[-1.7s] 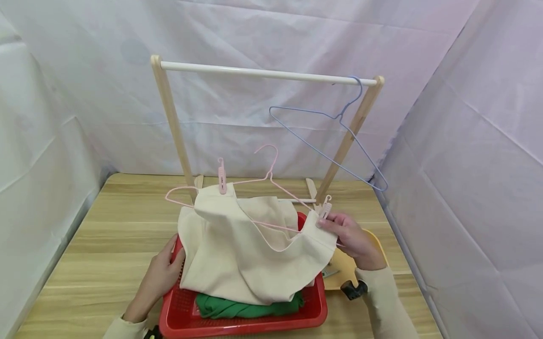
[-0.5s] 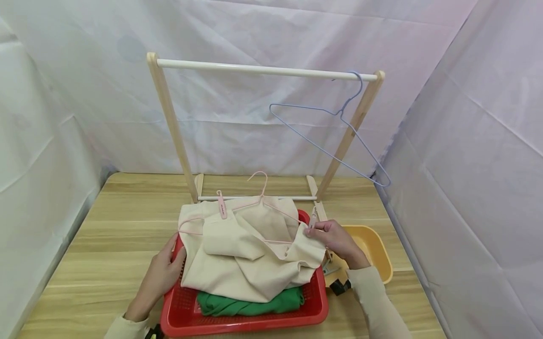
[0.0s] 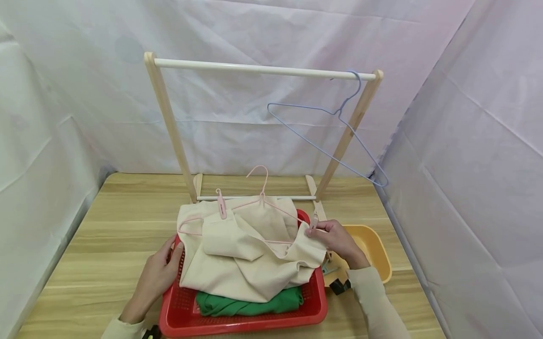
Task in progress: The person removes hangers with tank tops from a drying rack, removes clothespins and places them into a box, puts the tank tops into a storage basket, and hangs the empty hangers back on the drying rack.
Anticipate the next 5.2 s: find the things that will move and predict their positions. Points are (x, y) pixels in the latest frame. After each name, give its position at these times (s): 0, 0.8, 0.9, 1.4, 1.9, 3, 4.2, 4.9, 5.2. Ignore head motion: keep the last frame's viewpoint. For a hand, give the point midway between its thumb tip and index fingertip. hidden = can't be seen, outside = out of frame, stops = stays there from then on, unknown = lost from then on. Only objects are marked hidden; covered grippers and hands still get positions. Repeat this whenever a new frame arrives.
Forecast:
left hand: (180, 241) (172, 231) (177, 227) (206, 210) (220, 201) (222, 198) (221, 203) (221, 214) (220, 214)

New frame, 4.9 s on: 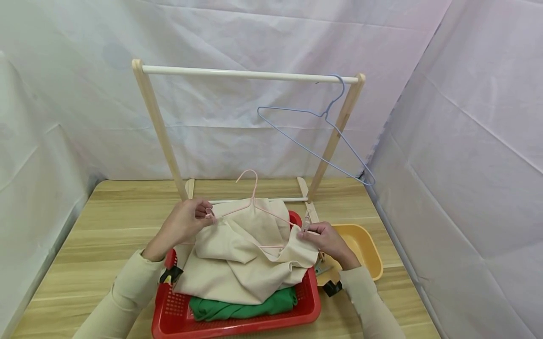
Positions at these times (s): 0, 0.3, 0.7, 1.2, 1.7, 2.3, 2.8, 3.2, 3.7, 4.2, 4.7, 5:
cream tank top: (242, 258) (242, 258) (242, 258) (243, 258) (244, 255) (243, 257) (243, 261) (254, 269) (235, 241) (236, 244) stops
pink wire hanger: (252, 218) (252, 217) (251, 218) (249, 217) (245, 213) (242, 200) (241, 203) (242, 211) stops
pink clothespin: (210, 216) (209, 215) (208, 215) (210, 213) (220, 214) (244, 219) (276, 224) (296, 231) (306, 239) (312, 247) stops
pale pink clothespin: (305, 223) (305, 223) (305, 220) (303, 218) (300, 212) (296, 207) stops
left hand: (212, 217) (211, 218) (211, 219) (211, 217) (224, 218) (248, 222) (281, 229) (303, 237) (312, 244) (317, 252) stops
right hand: (299, 238) (300, 234) (300, 233) (299, 230) (296, 224) (293, 219) stops

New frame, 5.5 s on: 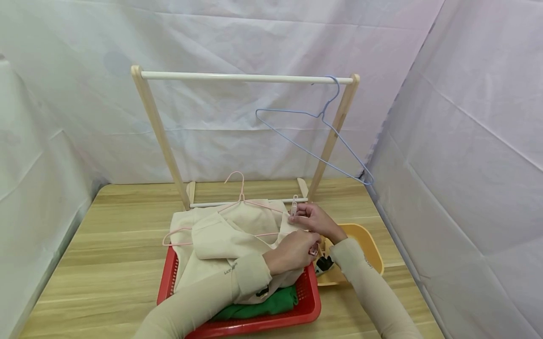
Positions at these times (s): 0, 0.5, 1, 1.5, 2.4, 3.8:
left hand: (318, 252) (317, 254) (317, 255) (319, 256) (314, 253) (212, 214)

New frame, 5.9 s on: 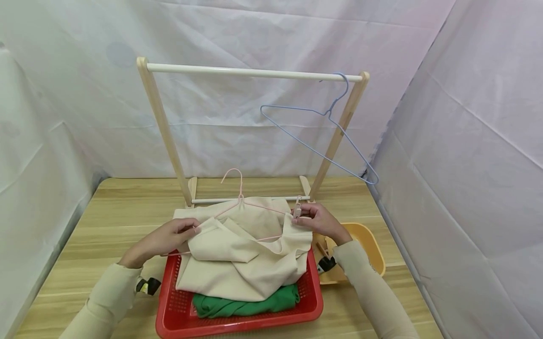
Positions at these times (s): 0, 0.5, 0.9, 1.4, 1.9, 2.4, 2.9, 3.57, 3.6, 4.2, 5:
pale pink clothespin: (297, 210) (296, 211) (296, 212) (296, 214) (296, 216) (296, 215) (300, 211) (318, 210) (319, 210) (330, 215) (335, 230)
right hand: (292, 219) (294, 218) (293, 218) (294, 217) (294, 215) (295, 216) (299, 211) (317, 207) (318, 207) (329, 212) (332, 229)

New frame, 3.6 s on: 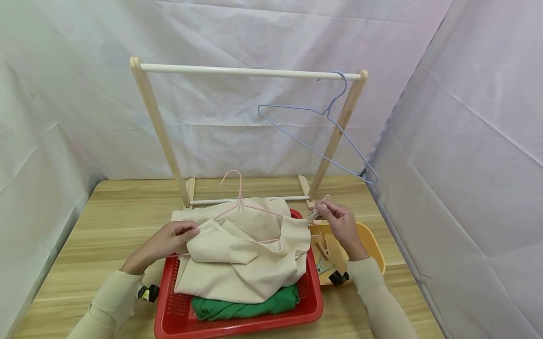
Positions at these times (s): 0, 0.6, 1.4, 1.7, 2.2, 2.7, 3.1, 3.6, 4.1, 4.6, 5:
pale pink clothespin: (318, 210) (330, 215) (334, 230) (333, 234) (332, 235) (330, 237) (329, 237) (329, 237) (327, 238) (320, 244) (320, 244)
right hand: (317, 207) (329, 212) (331, 229) (329, 235) (327, 238) (325, 240) (325, 240) (324, 241) (323, 240) (324, 232) (321, 216)

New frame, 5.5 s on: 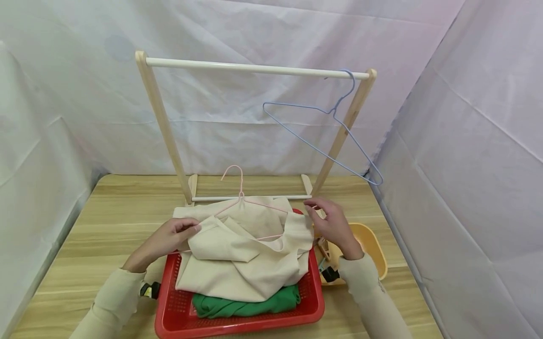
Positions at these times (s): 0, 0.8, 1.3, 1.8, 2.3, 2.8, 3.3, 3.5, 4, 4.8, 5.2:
pink wire hanger: (242, 212) (242, 213) (244, 216) (252, 215) (260, 213) (272, 208) (277, 203) (278, 202) (284, 184) (267, 182) (259, 175)
left hand: (200, 232) (201, 233) (201, 233) (198, 236) (193, 233) (188, 225) (186, 224) (186, 224) (184, 227) (188, 236) (185, 238)
right hand: (305, 208) (273, 213) (271, 215) (281, 215) (291, 214) (303, 211) (309, 208) (311, 207) (315, 200) (296, 204) (285, 204)

